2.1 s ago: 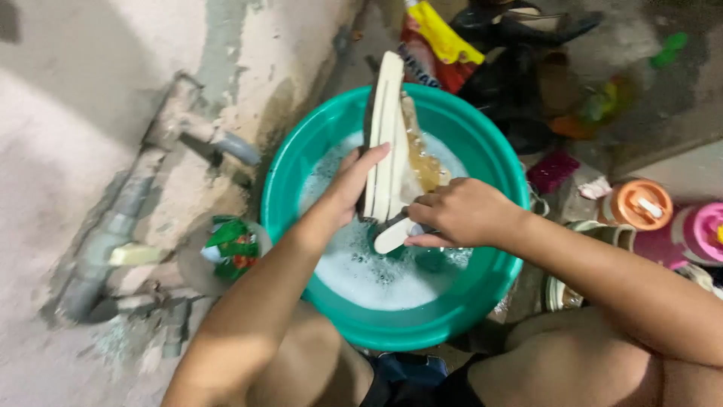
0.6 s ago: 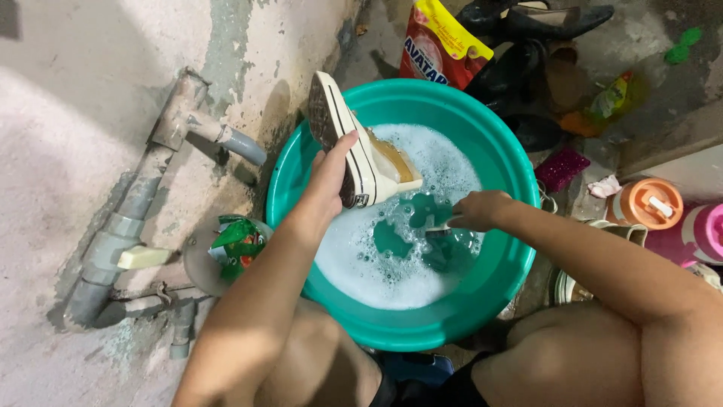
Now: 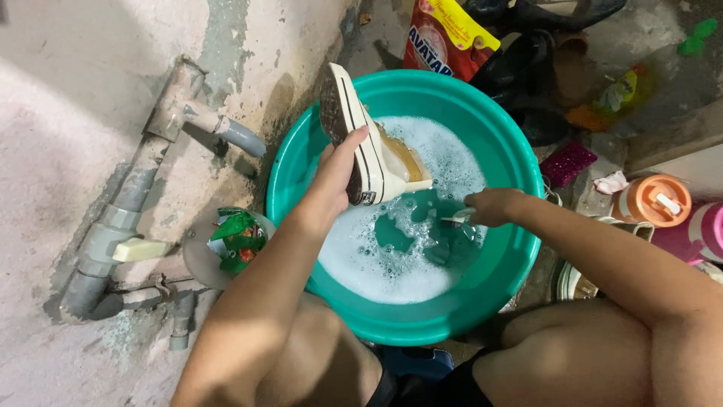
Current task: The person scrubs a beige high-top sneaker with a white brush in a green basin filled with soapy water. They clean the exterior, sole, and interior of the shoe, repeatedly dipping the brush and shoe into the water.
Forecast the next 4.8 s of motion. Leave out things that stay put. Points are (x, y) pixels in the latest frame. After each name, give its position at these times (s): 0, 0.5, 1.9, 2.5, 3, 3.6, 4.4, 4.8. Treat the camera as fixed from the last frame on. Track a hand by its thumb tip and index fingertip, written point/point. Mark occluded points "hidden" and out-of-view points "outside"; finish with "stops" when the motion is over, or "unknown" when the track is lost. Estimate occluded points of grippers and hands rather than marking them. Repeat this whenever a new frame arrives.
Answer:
beige high-top sneaker: (371, 147) (385, 146) (391, 121) (410, 140) (403, 168) (419, 172) (434, 212) (405, 227)
white scrub brush with gray handle: (461, 217) (449, 255) (452, 185) (453, 103) (454, 153) (568, 86) (445, 179) (432, 170)
left hand: (378, 118)/(358, 137) (358, 112)/(367, 143) (358, 144)/(367, 116) (367, 162)/(378, 123) (376, 177)/(394, 132) (403, 182)/(417, 146) (429, 207)/(444, 160) (444, 202)/(438, 189)
right hand: (468, 219)/(469, 208) (453, 250)/(453, 247) (477, 204)/(471, 169) (467, 124)/(464, 112) (467, 172)/(477, 146) (499, 147)/(530, 135) (458, 190)/(439, 184) (427, 187)/(434, 168)

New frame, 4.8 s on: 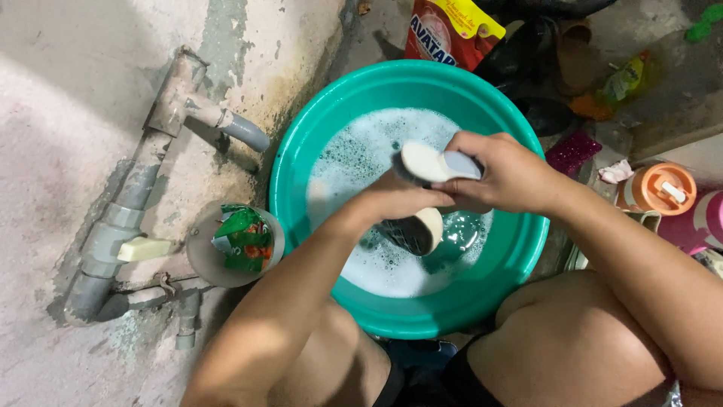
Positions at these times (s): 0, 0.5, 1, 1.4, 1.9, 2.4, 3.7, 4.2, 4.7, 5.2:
beige high-top sneaker: (416, 224) (434, 190) (430, 185) (430, 182) (426, 178) (414, 164) (395, 159) (391, 168) (394, 176) (394, 183)
white scrub brush with gray handle: (443, 165) (485, 147) (473, 147) (480, 137) (461, 158) (501, 118) (472, 233) (476, 205) (461, 174) (472, 136)
left hand: (456, 197)/(448, 185) (435, 152)/(441, 164) (421, 131)/(449, 153) (420, 130)/(444, 159) (410, 119)/(438, 143) (399, 122)/(418, 142) (374, 116)/(361, 166) (363, 122)/(347, 172) (366, 128)/(346, 177) (360, 135)/(337, 178)
right hand: (438, 182)/(445, 163) (497, 177)/(490, 140) (473, 166)/(492, 145) (479, 158)/(495, 131) (464, 176)/(480, 154) (509, 163)/(519, 122) (486, 234)/(489, 230) (485, 201)/(492, 196) (476, 174)/(479, 185) (446, 162)/(454, 147)

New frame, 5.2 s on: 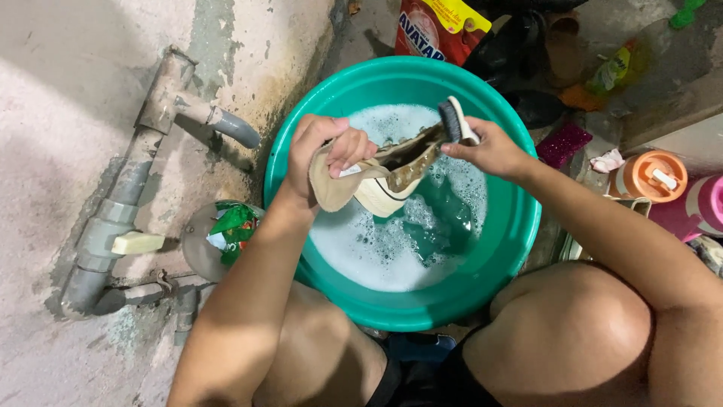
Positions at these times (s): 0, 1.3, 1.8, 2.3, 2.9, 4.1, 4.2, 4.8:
beige high-top sneaker: (382, 172) (420, 191) (398, 154) (393, 137) (390, 142) (386, 130) (382, 134) (390, 158)
white scrub brush with gray handle: (459, 124) (426, 96) (429, 127) (404, 171) (399, 205) (479, 127) (467, 148) (431, 150)
left hand: (344, 122)/(322, 165) (414, 135)/(442, 138) (365, 111)/(393, 108) (356, 100)/(379, 109) (354, 104)/(370, 117) (332, 87)/(354, 87) (330, 90)/(360, 90) (347, 97)/(375, 101)
right hand: (434, 151)/(442, 136) (414, 134)/(430, 87) (441, 138)/(450, 120) (419, 182)/(416, 161) (415, 213)/(407, 198) (477, 150)/(484, 119) (470, 167)/(474, 131) (444, 156)/(427, 162)

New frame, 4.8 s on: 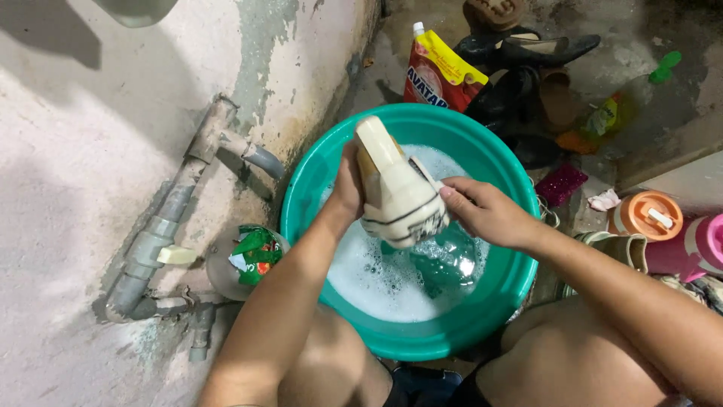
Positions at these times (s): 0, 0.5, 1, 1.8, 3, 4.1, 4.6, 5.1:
beige high-top sneaker: (398, 190) (404, 218) (426, 232) (410, 186) (401, 216) (388, 241) (368, 235) (356, 230)
white scrub brush with gray handle: (434, 183) (438, 153) (463, 143) (451, 141) (419, 182) (400, 262) (422, 215) (417, 236)
left hand: (361, 137)/(386, 141) (395, 142)/(421, 165) (407, 163)/(418, 191) (389, 137)/(427, 172) (361, 147)/(374, 197) (410, 192)/(381, 223) (361, 189)/(342, 207) (343, 183)/(325, 200)
right hand: (445, 189)/(430, 194) (414, 189)/(425, 180) (439, 175)/(448, 169) (453, 166)/(452, 122) (431, 193)/(419, 170) (411, 268)/(392, 250) (425, 225)/(411, 199) (419, 247)/(405, 221)

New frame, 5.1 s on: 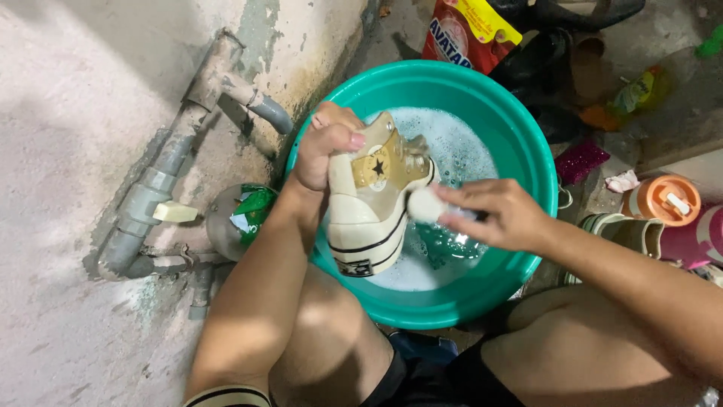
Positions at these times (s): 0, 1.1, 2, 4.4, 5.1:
beige high-top sneaker: (375, 198) (372, 149) (397, 150) (345, 203) (351, 205)
white scrub brush with gray handle: (438, 208) (394, 161) (444, 107) hidden (622, 298)
left hand: (364, 144)/(342, 163) (366, 97)/(358, 117) (350, 90)/(359, 117) (365, 179)/(336, 178) (371, 182)/(340, 179)
right hand: (439, 220)/(426, 191) (403, 176)/(395, 149) (454, 120)/(455, 96) unknown

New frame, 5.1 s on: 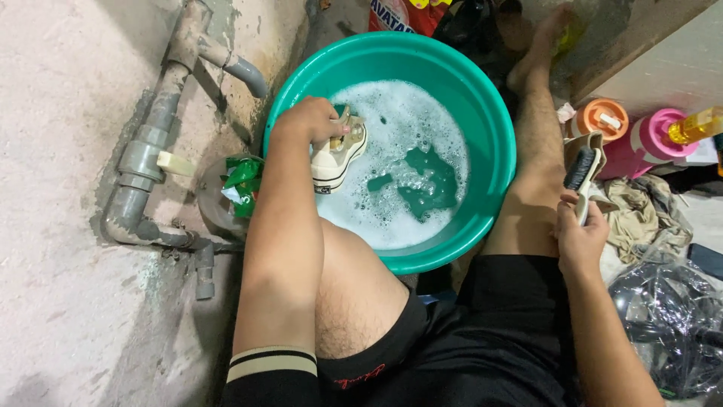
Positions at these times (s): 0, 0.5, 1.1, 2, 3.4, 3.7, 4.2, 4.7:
beige high-top sneaker: (337, 153) (335, 159) (334, 162) (335, 161) (369, 122) (373, 127) (367, 131) (365, 133)
white scrub brush with gray handle: (583, 181) (439, 180) (422, 221) (421, 225) (425, 128) (420, 131) (399, 159) (405, 141)
left hand: (350, 129)/(322, 127) (343, 136)/(333, 134) (341, 141)/(331, 139) (343, 140)/(335, 141) (365, 84)/(334, 86) (374, 83)/(344, 89) (376, 88)/(348, 91) (375, 89)/(347, 90)
right hand: (563, 205)/(560, 196) (446, 201)/(453, 188) (431, 225)/(433, 224) (425, 227)/(429, 225) (424, 157)/(431, 136) (421, 158)/(425, 136) (409, 176)/(411, 152) (409, 165)/(412, 140)

